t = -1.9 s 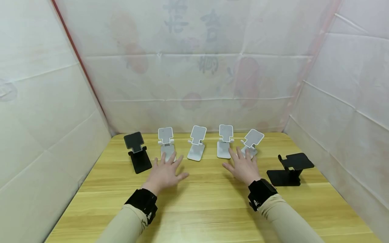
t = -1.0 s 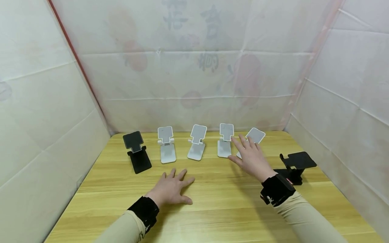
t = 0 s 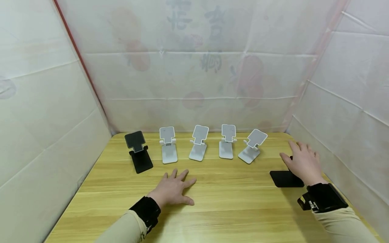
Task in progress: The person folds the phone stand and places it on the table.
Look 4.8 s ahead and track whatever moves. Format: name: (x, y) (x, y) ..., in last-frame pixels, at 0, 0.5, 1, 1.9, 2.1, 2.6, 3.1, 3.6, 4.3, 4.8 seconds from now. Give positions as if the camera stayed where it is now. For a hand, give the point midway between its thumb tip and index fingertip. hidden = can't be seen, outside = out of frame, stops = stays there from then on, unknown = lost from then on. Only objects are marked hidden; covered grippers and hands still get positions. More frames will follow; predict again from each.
black folding phone stand: (288, 176) (288, 176) (292, 171) (292, 169) (287, 167) (286, 166) (288, 167) (283, 168) (262, 154) (249, 150)
right hand: (285, 149) (289, 155) (298, 156) (303, 160) (300, 156) (301, 158) (295, 167) (287, 161) (272, 154) (252, 150)

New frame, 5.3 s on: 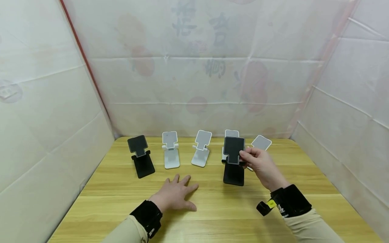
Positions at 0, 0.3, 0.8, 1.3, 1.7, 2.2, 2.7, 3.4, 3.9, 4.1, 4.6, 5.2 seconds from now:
black folding phone stand: (233, 161) (227, 160) (219, 160) (214, 158) (211, 158) (210, 160) (209, 160) (211, 161) (211, 161) (211, 162) stops
left hand: (195, 199) (195, 192) (206, 168) (208, 167) (203, 167) (199, 166) (197, 167) (198, 168) (199, 169) (199, 170) (202, 171) (203, 172)
right hand: (239, 155) (232, 154) (224, 155) (220, 155) (219, 156) (219, 160) (221, 164) stops

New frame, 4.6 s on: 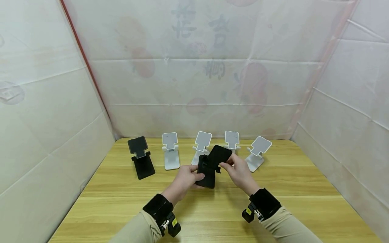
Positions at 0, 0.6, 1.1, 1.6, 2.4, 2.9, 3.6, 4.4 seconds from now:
black folding phone stand: (212, 165) (212, 166) (212, 167) (212, 167) (206, 166) stops

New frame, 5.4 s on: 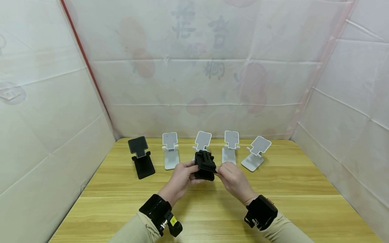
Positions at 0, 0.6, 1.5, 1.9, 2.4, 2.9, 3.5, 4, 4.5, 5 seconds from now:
black folding phone stand: (205, 165) (206, 165) (206, 164) (208, 167) (211, 176) (232, 189) (246, 197) (251, 201) stops
left hand: (198, 165) (199, 163) (198, 163) (200, 165) (204, 177) (172, 169) (149, 162) (156, 151) (163, 146) (164, 149)
right hand: (214, 175) (214, 176) (214, 174) (213, 170) (217, 183) (239, 194) (254, 203) (261, 208) stops

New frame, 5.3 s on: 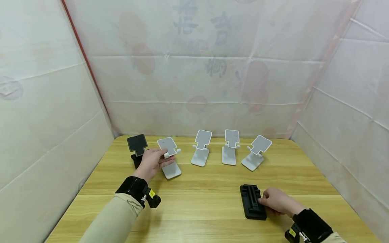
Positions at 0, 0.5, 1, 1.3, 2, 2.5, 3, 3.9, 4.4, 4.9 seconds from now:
white folding phone stand: (170, 158) (178, 157) (190, 161) (198, 164) (208, 170) (209, 171) (210, 171) (208, 171) (208, 172) (209, 174)
left hand: (164, 150) (173, 153) (186, 158) (194, 162) (206, 170) (206, 172) (188, 164) (199, 178) stops
right hand: (262, 206) (257, 191) (245, 178) (234, 174) (215, 170) (216, 174) (218, 171) (217, 169) (218, 172) (217, 173)

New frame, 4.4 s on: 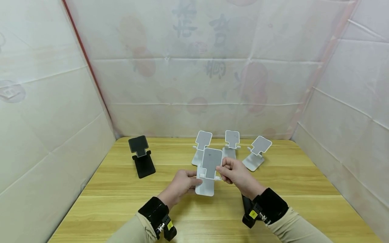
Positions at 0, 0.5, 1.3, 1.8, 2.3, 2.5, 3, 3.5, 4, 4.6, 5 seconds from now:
right hand: (218, 172) (217, 173) (216, 169) (216, 169) (216, 168) (217, 164) (217, 163) (217, 167) (213, 173) (211, 176) (210, 179)

